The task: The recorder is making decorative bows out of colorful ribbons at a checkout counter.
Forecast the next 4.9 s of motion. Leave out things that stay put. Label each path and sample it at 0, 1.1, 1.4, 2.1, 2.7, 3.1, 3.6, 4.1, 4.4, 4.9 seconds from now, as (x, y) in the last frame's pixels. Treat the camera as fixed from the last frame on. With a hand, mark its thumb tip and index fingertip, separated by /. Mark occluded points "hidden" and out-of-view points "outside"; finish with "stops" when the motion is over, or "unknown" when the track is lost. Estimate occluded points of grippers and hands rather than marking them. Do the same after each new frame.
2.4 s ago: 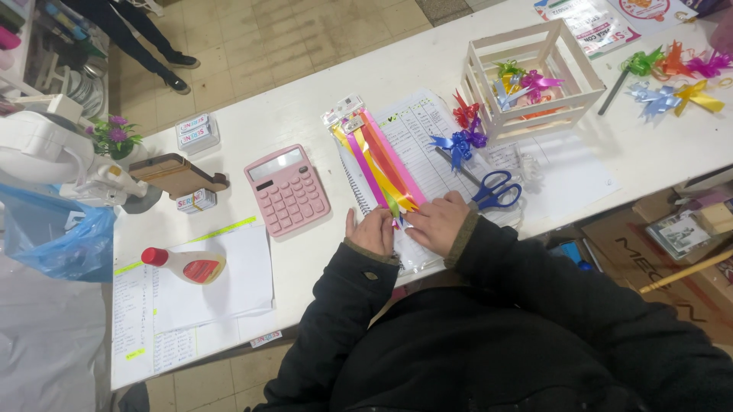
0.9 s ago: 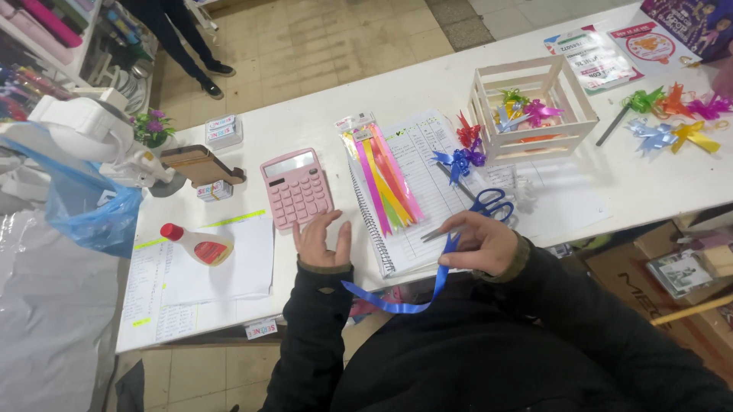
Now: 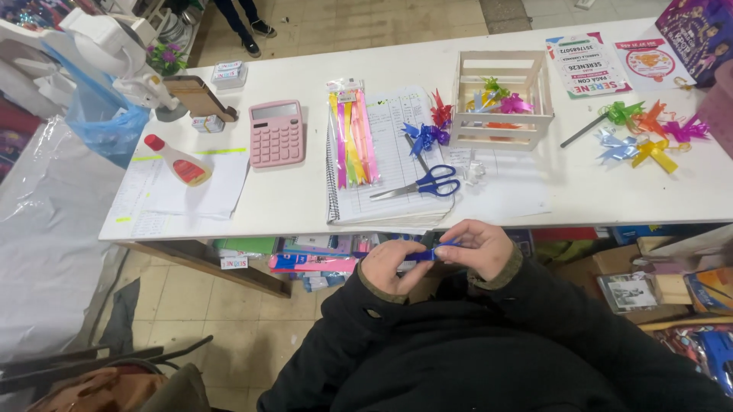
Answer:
blue pull-bow ribbon: (421, 254) (433, 256) (437, 255) (451, 265) (424, 251) (417, 252) (444, 290) (449, 290) (448, 286) (464, 295)
left hand: (430, 265)/(421, 249) (418, 259)/(415, 247) (423, 260)/(426, 246) (449, 278)/(449, 269) (425, 267)/(425, 258) (411, 257)/(410, 253) (432, 279)/(434, 272) (434, 284)/(435, 276) (436, 282)/(436, 278) (457, 296)/(457, 288)
right hand: (446, 251)/(443, 242) (452, 261)/(447, 245) (454, 261)/(449, 251) (466, 281)/(460, 271) (495, 304)/(493, 296) (513, 298)/(516, 293) (447, 279)/(440, 267) (444, 273)/(437, 265) (447, 263)/(439, 257) (449, 266)/(446, 262)

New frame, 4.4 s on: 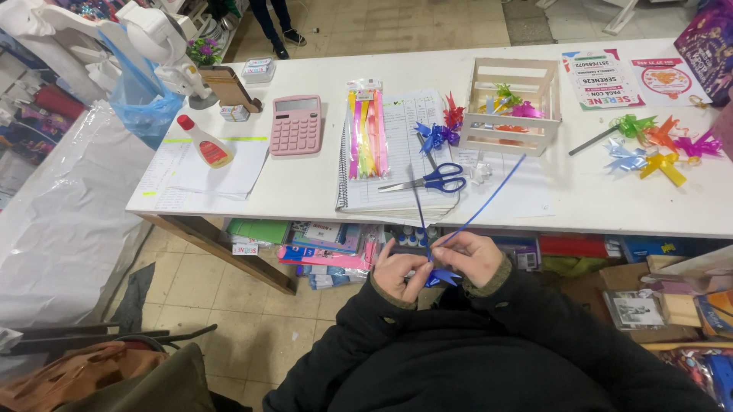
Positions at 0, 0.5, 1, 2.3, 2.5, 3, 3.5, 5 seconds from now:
blue pull-bow ribbon: (441, 276) (456, 286) (436, 280) (439, 281) (440, 284) (427, 286) (432, 285) (407, 271)
left hand: (429, 269)/(429, 266) (447, 283)/(447, 275) (429, 256)/(434, 255) (434, 266)/(436, 257) (436, 270)/(438, 263) (426, 263)/(426, 257) (426, 266)/(428, 260) (395, 250)/(399, 246)
right hand: (442, 254)/(435, 249) (445, 259)/(443, 256) (450, 263)/(445, 251) (441, 268)/(431, 256) (439, 267)/(425, 253) (439, 266)/(428, 262) (436, 266)/(432, 263) (476, 251)/(474, 263)

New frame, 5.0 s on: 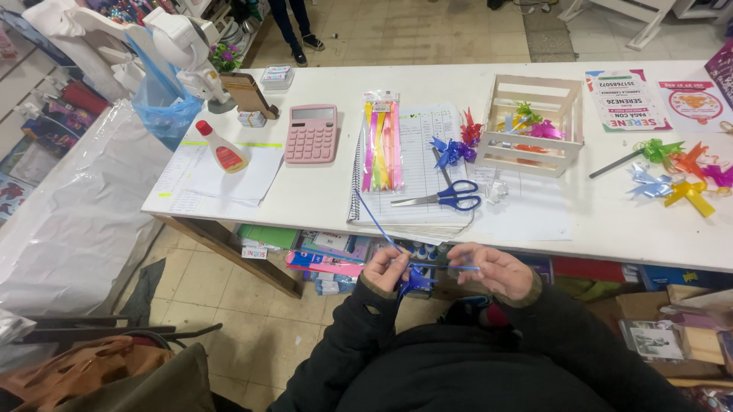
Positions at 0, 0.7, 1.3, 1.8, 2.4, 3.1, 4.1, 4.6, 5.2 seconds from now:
blue pull-bow ribbon: (415, 280) (409, 271) (353, 248) (394, 266) (397, 265) (431, 297) (427, 279) (405, 254) (426, 261)
blue-handled scissors: (446, 198) (446, 198) (446, 198) (423, 198) (448, 251) (446, 280) (452, 285) (451, 267) (442, 249)
left hand: (404, 259)/(408, 255) (386, 248)/(391, 245) (332, 230)/(335, 228) (388, 241)/(392, 236) (393, 246)/(396, 235) (431, 289)/(431, 272) (424, 273)/(427, 268) (400, 249)/(403, 242) (417, 265)/(421, 258)
right hand: (486, 265)/(483, 277) (468, 289)/(475, 297) (449, 295)/(450, 292) (434, 201)/(423, 190) (445, 240)/(434, 234) (441, 270)/(451, 287) (465, 286)/(490, 312) (453, 272)/(468, 287) (449, 243)/(467, 271)

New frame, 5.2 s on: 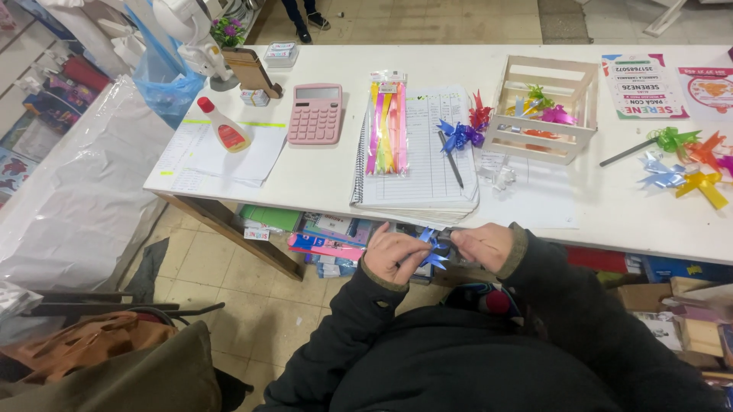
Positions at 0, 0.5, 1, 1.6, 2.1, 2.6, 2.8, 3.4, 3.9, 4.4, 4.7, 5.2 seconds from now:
blue pull-bow ribbon: (432, 251) (433, 262) (377, 224) (399, 233) (418, 250) (418, 255) (421, 265) (408, 272) (337, 244) (397, 249) (400, 251) (389, 209)
blue-handled scissors: (449, 239) (445, 242) (481, 283) (444, 278) (447, 243) (437, 241) (436, 244) (464, 264) (491, 284) (422, 246) (433, 242) (451, 235)
left hand: (422, 255)/(426, 248) (425, 253)/(426, 247) (372, 219)/(372, 213) (383, 239)/(377, 222) (384, 238)/(389, 220) (430, 256)/(430, 245) (429, 260)/(428, 254) (412, 273)/(409, 266) (343, 236)/(339, 235) (401, 257)/(398, 249) (404, 252)/(400, 246) (382, 202)/(380, 197)
right hand: (456, 233)/(473, 261) (440, 254)/(443, 266) (496, 286)/(517, 302) (425, 241)/(420, 274) (442, 220)/(437, 249) (438, 244)/(444, 261) (436, 249)/(439, 260) (417, 266)/(420, 278) (504, 252)/(506, 284) (409, 255)/(427, 266) (428, 263)/(438, 274) (439, 256)/(449, 250)

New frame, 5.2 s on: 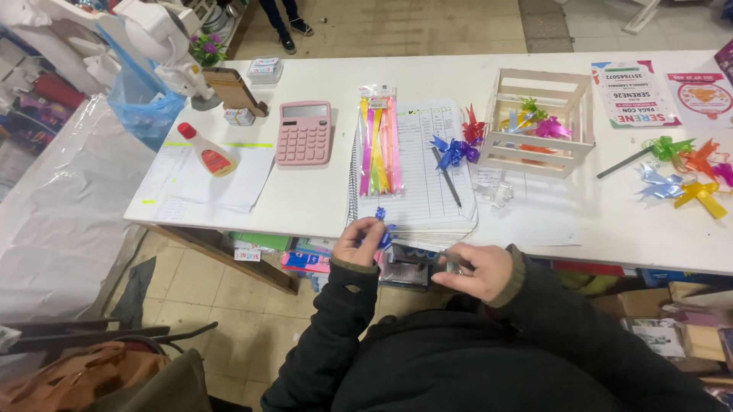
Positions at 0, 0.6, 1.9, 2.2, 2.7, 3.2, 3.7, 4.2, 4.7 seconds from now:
blue pull-bow ribbon: (384, 231) (448, 195) (492, 124) stops
blue-handled scissors: (451, 262) (488, 182) (511, 123) (518, 156) (675, 150) (464, 174) (408, 138) (413, 152) (413, 152)
blue ribbon bow: (450, 152) (450, 152) (445, 148) (485, 158) (620, 149) (560, 160) stops
left hand: (377, 228)/(375, 221) (442, 184)/(448, 179) (446, 142)/(446, 134) (477, 148)/(475, 145) (513, 130)/(516, 125) (398, 148)/(397, 143) (364, 201)/(355, 157) (372, 208)/(374, 185) (381, 191)/(382, 182)
right hand: (440, 285)/(449, 277) (463, 201)/(466, 191) (499, 134)/(500, 136) (489, 178)/(501, 160) (646, 153)/(664, 162) (456, 197)/(450, 178) (400, 183)/(395, 153) (382, 227)/(388, 223) (394, 201)/(394, 195)

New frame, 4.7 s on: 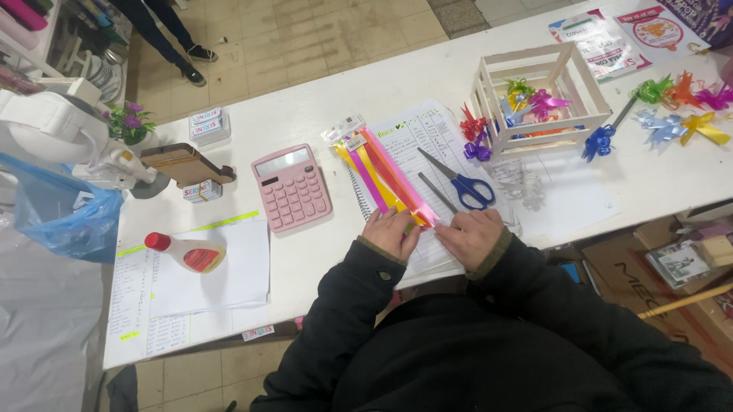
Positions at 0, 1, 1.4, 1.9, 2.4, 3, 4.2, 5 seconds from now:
clear packet of colorful ribbons: (381, 179) (383, 177) (385, 172) (386, 173) (384, 173) (383, 172) (378, 173) (357, 168)
light pink ribbon strip: (405, 183) (405, 183) (405, 183) (405, 183) (405, 183) (408, 178) (507, 145) (478, 175)
left hand: (418, 231)/(412, 219) (424, 230)/(410, 208) (417, 225)/(415, 216) (400, 212)/(399, 201) (412, 219)/(408, 207) (413, 219)/(408, 207) (409, 220)/(405, 208) (348, 217)/(342, 208)
right hand: (441, 240)/(439, 233) (438, 227)/(436, 205) (437, 224)/(437, 215) (432, 227)/(435, 207) (443, 225)/(442, 204) (438, 234)/(430, 214) (556, 205)/(556, 195) (492, 195)/(493, 191)

